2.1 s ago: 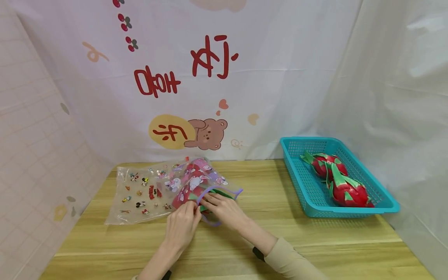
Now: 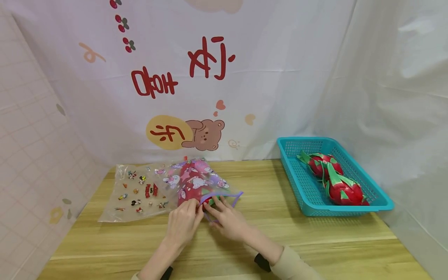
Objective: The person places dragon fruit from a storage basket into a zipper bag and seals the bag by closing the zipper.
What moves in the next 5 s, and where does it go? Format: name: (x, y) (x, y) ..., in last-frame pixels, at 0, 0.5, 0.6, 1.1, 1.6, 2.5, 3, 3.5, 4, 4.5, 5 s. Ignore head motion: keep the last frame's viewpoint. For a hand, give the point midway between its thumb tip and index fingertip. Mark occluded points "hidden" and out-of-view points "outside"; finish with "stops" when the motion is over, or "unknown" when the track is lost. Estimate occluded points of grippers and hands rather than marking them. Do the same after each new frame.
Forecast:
purple-zipper cartoon bag: (197, 185) (198, 186) (198, 187) (199, 188) (200, 190) (208, 188) stops
dragon fruit: (198, 196) (199, 196) (199, 196) (199, 197) (202, 199) (209, 196) stops
dragon fruit: (190, 173) (190, 175) (190, 175) (191, 175) (192, 176) (200, 173) stops
left hand: (200, 210) (199, 216) (201, 220) (190, 221) (184, 224) (184, 217) (186, 220) (188, 222) (192, 223) (193, 224) (188, 224)
right hand: (208, 215) (222, 206) (229, 201) (233, 196) (240, 193) (252, 191) (217, 209) (192, 223) (197, 219) (213, 212) (230, 203)

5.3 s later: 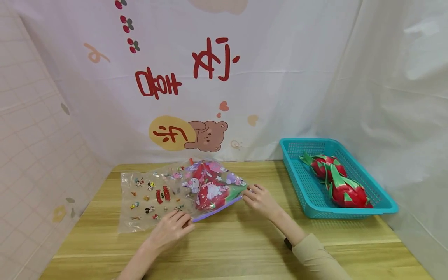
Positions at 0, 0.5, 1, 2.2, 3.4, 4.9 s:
dragon fruit: (214, 196) (215, 196) (217, 197) (215, 197) (218, 194) (224, 196)
left hand: (191, 225) (191, 225) (193, 224) (195, 225) (199, 224) (225, 202)
right hand: (245, 196) (261, 189) (261, 189) (222, 187) (211, 190) (298, 180)

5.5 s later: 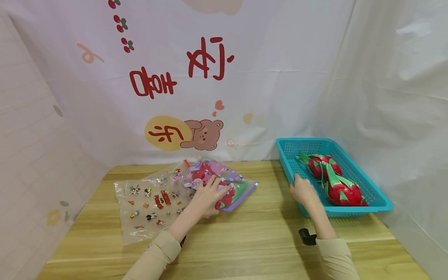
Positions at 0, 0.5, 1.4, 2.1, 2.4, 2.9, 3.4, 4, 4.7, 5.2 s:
purple-zipper cartoon bag: (218, 186) (202, 180) (165, 162) (129, 180) (133, 181) stops
red-zipper Mickey bag: (154, 202) (154, 202) (154, 202) (154, 202) (154, 202) (154, 202) (153, 208) (154, 210) (142, 205) (135, 199)
dragon fruit: (225, 194) (215, 186) (171, 164) (143, 172) (148, 180) (145, 184) (152, 185) stops
dragon fruit: (202, 173) (188, 178) (143, 173) (116, 191) (118, 189) stops
left hand: (227, 202) (219, 195) (177, 175) (150, 179) (156, 186) (174, 191) (202, 204) (189, 188) (171, 167) (162, 157)

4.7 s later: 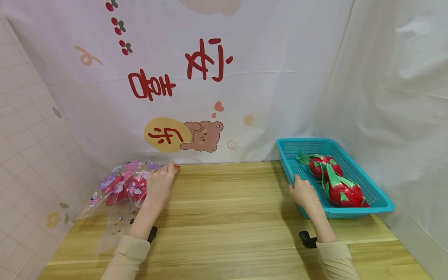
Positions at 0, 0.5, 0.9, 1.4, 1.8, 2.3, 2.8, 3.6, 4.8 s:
red-zipper Mickey bag: (132, 210) (128, 203) (133, 184) (199, 149) (206, 189) (226, 201) (220, 191) (219, 188) (220, 186)
left hand: (170, 169) (161, 159) (158, 138) (198, 141) (234, 199) (237, 234) (215, 225) (212, 214) (212, 192)
right hand: (295, 181) (294, 182) (294, 181) (294, 181) (294, 181) (294, 181) (294, 181) (286, 183) (240, 213)

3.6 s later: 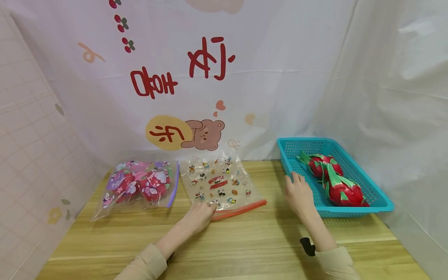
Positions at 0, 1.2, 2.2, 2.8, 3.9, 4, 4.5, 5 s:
dragon fruit: (344, 192) (344, 192) (344, 192) (344, 192) (340, 190) (340, 189) (328, 168) (289, 185)
left hand: (213, 212) (213, 190) (223, 189) (220, 191) (220, 191) (220, 191) (220, 189) (219, 186)
right hand: (287, 182) (241, 212) (250, 210) (336, 171) (339, 188) (339, 187) (330, 169) (290, 187)

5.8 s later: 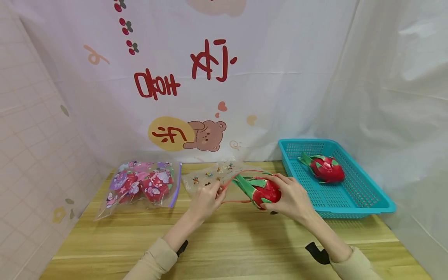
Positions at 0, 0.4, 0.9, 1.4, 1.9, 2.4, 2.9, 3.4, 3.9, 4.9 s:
red-zipper Mickey bag: (222, 179) (219, 179) (220, 179) (219, 179) (218, 181) (214, 183) stops
dragon fruit: (263, 192) (254, 199) (249, 201) (250, 203) (248, 195) (248, 192) (244, 195) (242, 200) (238, 198) (236, 195)
left hand: (225, 190) (225, 189) (224, 186) (223, 186) (228, 195) (228, 205) (232, 206) (228, 207) (228, 207) (227, 211)
right hand: (264, 193) (253, 199) (248, 202) (249, 206) (249, 195) (251, 189) (245, 192) (243, 201) (243, 197) (238, 204)

